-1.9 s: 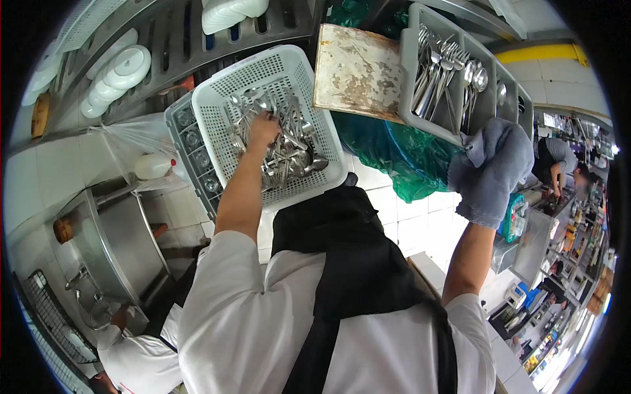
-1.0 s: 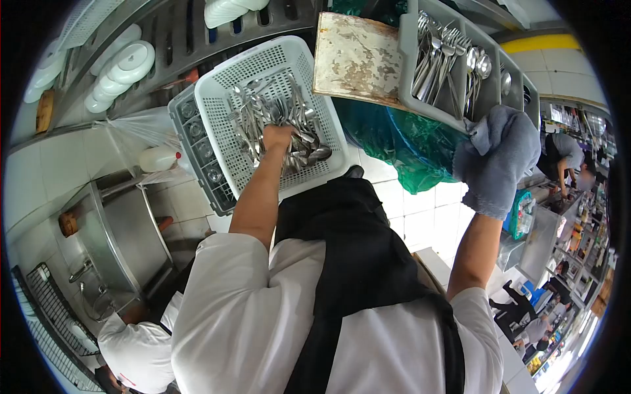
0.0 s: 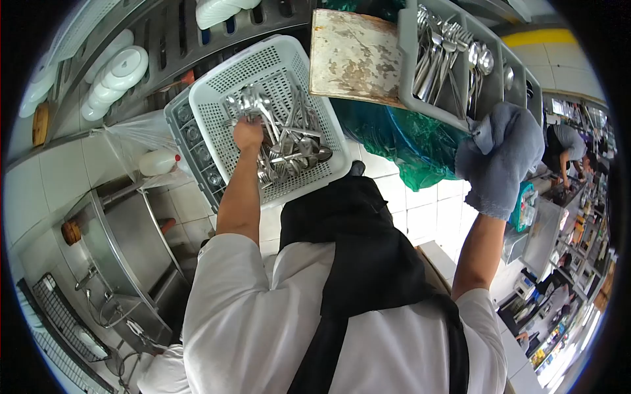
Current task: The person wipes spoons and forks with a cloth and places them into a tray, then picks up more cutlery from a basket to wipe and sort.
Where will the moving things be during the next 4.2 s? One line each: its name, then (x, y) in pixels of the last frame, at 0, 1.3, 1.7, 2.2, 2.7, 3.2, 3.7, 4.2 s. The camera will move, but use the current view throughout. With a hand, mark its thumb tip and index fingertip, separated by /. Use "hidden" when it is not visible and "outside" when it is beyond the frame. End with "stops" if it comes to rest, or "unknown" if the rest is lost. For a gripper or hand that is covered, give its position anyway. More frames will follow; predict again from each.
blue-grey cloth: (500, 158) (502, 157) (506, 160) (500, 161) (508, 161) (520, 171) (538, 201) (524, 167)
bunch of spoons and forks: (250, 110) (260, 110) (252, 107) (243, 114) (243, 104) (268, 122) (277, 129) (259, 116)
left hand: (257, 114)/(248, 118) (266, 121)/(273, 117) (259, 112)/(262, 109) (255, 121)/(253, 120) (256, 107)/(261, 108) (267, 136)/(275, 129) (266, 135)/(276, 125) (274, 123)/(263, 125)
right hand: (511, 117)/(507, 130) (502, 129)/(511, 124) (498, 129)/(512, 121) (492, 123)/(501, 123) (490, 118)/(502, 118) (512, 159)/(524, 159) (516, 201)/(530, 196) (536, 144)/(533, 145)

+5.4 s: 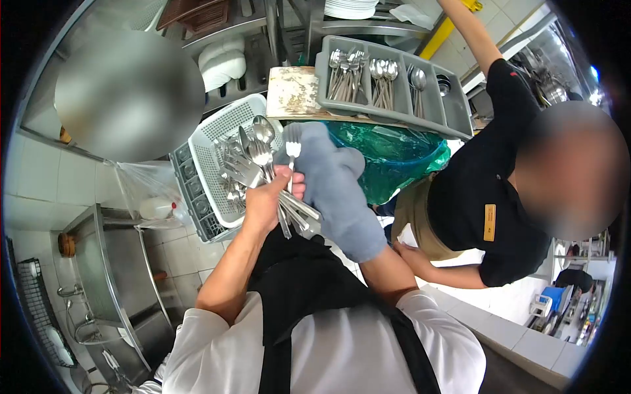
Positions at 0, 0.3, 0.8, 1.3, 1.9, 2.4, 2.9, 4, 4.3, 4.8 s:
blue-grey cloth: (330, 185) (338, 166) (314, 167) (315, 118) (305, 116) (324, 168) (339, 148) (339, 135) (331, 153) (338, 151)
bunch of spoons and forks: (266, 177) (280, 175) (259, 153) (230, 154) (232, 150) (250, 143) (252, 135) (276, 139) (282, 133) (283, 140)
steel table fork: (293, 154) (294, 142) (295, 124) (284, 128) (271, 134) hidden hidden hidden hidden hidden
steel spoon: hidden hidden hidden hidden hidden hidden (273, 109) (301, 132) (329, 97) (357, 74)
large steel serving fork: (248, 175) (247, 166) (244, 152) (233, 150) (221, 149) (237, 140) (233, 121) (260, 129) (270, 126) (275, 125)
left hand: (288, 167)/(290, 168) (304, 179)/(304, 181) (280, 157)/(282, 159) (242, 151)/(246, 153) (254, 155)/(259, 161) (266, 149)/(269, 151) (264, 137)/(271, 142) (293, 148)/(295, 155) (298, 144)/(301, 152) (300, 146)/(306, 152)
right hand: (315, 152)/(312, 156) (322, 136)/(322, 139) (299, 147)/(304, 148) (305, 105)/(308, 104) (288, 98)/(292, 103) (292, 148)/(302, 146) (312, 124)/(315, 120) (316, 115)/(319, 116) (310, 109)/(313, 115) (307, 147)/(317, 139)

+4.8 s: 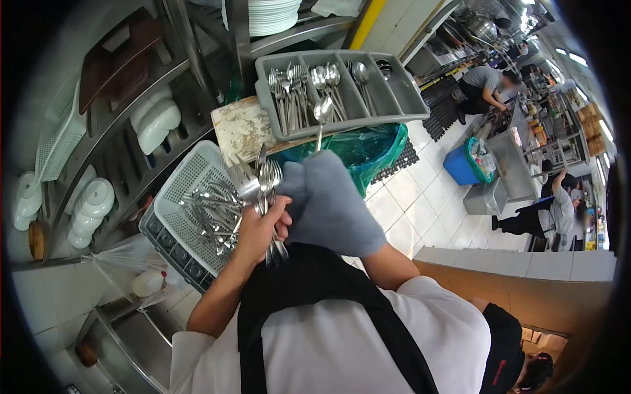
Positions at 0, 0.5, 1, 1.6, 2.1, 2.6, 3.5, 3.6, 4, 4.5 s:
blue-grey cloth: (327, 201) (351, 177) (325, 181) (331, 162) (317, 177) (316, 189) (302, 189) (306, 194) (310, 176) (321, 190)
steel spoon: (322, 116) (328, 88) hidden hidden hidden hidden hidden hidden hidden hidden
steel table fork: hidden (278, 174) (299, 169) hidden hidden hidden hidden hidden hidden hidden
small steel fork: hidden hidden hidden (282, 176) (298, 147) hidden hidden hidden hidden hidden
small steel spoon: hidden hidden hidden hidden hidden (269, 181) (282, 167) (274, 160) hidden hidden
steel spoon: hidden hidden hidden hidden hidden hidden hidden hidden (283, 162) (310, 129)
steel spoon: hidden hidden hidden hidden hidden hidden hidden (242, 161) (250, 166) (267, 164)
large steel serving fork: (246, 185) (230, 184) (243, 183) (236, 187) (243, 195) (242, 192) (239, 187) (235, 186) (240, 190) (254, 185)
left hand: (280, 199)/(287, 200) (274, 194)/(276, 200) (284, 200)/(291, 206) (275, 206)/(279, 212) (276, 204)/(283, 211) (266, 204)/(276, 201) (272, 197)/(276, 200) (272, 196)/(276, 200) (272, 202)/(278, 207) (283, 203)/(287, 209)
right hand: (295, 207)/(303, 197) (316, 149)/(323, 159) (285, 172)/(295, 157) (303, 152)/(307, 145) (291, 161)/(295, 159) (285, 192)/(292, 179) (274, 168)/(281, 167) (276, 175)/(283, 171) (294, 135)/(297, 135) (293, 178)/(302, 179)

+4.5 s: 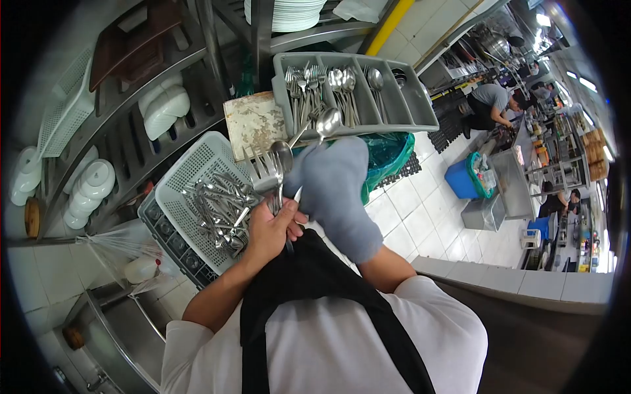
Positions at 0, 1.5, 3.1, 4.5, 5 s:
blue-grey cloth: (334, 192) (285, 167) (348, 165) (304, 192) (337, 191)
bunch of spoons and forks: (273, 185) (229, 203) (225, 207) (253, 189) (274, 183)
steel spoon: (324, 130) (350, 90) (350, 90) (350, 90) hidden
steel spoon: (281, 161) (234, 172) (255, 181) (292, 150) (331, 127)
large steel serving fork: (265, 180) (216, 197) (215, 197) (250, 177) (272, 173)
left hand: (294, 201)/(297, 207) (238, 201)/(246, 201) (244, 215)/(248, 211) (276, 200)/(280, 199) (295, 201)/(296, 211)
right hand: (307, 177)/(317, 179) (276, 163)/(276, 155) (335, 120)/(329, 128) (268, 150)/(272, 152) (308, 170)/(320, 173)

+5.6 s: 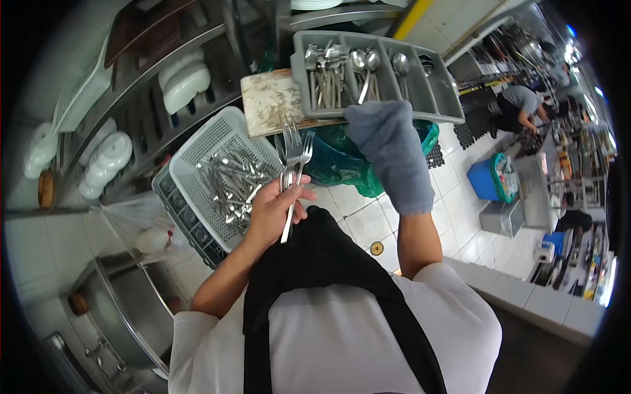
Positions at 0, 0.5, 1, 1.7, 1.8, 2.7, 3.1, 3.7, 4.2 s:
blue-grey cloth: (391, 152) (327, 174) (328, 188) (333, 175) (331, 154) (318, 176) (331, 172) (333, 188) (352, 151)
bunch of spoons and forks: (291, 167) (279, 167) (274, 162) (287, 170) (282, 169) (274, 160) (267, 161) (283, 155) (276, 158)
steel table fork: (305, 158) (298, 176) (304, 147) hidden hidden hidden hidden hidden hidden
steel table fork: hidden hidden hidden hidden hidden (288, 172) (289, 151) (316, 113) hidden
large steel serving fork: (293, 150) (279, 155) (276, 154) (294, 154) (289, 153) (277, 151) (270, 151) (288, 150) (284, 146)
steel spoon: hidden hidden (265, 160) (282, 162) (278, 161) (266, 160) (260, 161) (275, 159) (266, 152)
left hand: (298, 182)/(307, 178) (296, 184)/(298, 190) (288, 184)/(292, 192) (281, 185)/(297, 182) (279, 183)/(293, 176) (285, 183)/(287, 191) (276, 185)/(279, 195) (287, 181)/(294, 191) (278, 179)/(284, 177)
right hand: (365, 126)/(366, 130) (293, 141)/(305, 149) (294, 157)/(298, 146) (302, 186)/(312, 165) (305, 147)/(317, 147) (280, 161)/(283, 154) (298, 149)/(300, 143) (295, 199)/(300, 191) (323, 145)/(330, 144)

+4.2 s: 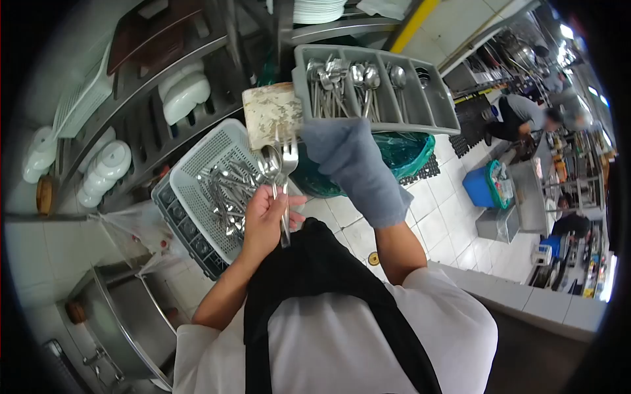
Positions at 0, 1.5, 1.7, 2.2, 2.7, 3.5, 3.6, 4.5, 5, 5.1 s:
blue-grey cloth: (355, 165) (370, 207) (425, 193) (408, 188) (365, 174) (383, 201) (390, 175) (329, 145) (343, 141) (353, 142)
large steel serving fork: (288, 161) (381, 121) (421, 117) (406, 84) (406, 84) hidden hidden hidden hidden hidden
steel spoon: (270, 165) (303, 178) (302, 178) (321, 156) (334, 168) (381, 123) (370, 105) hidden hidden hidden
handful of steel cutlery: hidden hidden hidden hidden hidden hidden hidden (229, 174) (212, 181) (206, 184)
left hand: (283, 193)/(288, 190) (308, 202)/(313, 208) (297, 198)/(310, 197) (313, 179)/(322, 185) (330, 193)/(332, 200) (345, 199)/(343, 211) (332, 203)/(331, 208) (235, 171)/(228, 173) (200, 174)/(202, 175) (193, 177)/(197, 179)
right hand: (326, 160)/(334, 159) (342, 214)/(349, 207) (414, 155)/(411, 161) (377, 167)/(379, 157) (349, 155)/(354, 155) (360, 193)/(369, 183) (377, 153)/(378, 156) (310, 132)/(318, 121) (317, 123)/(332, 108) (327, 121)/(341, 110)

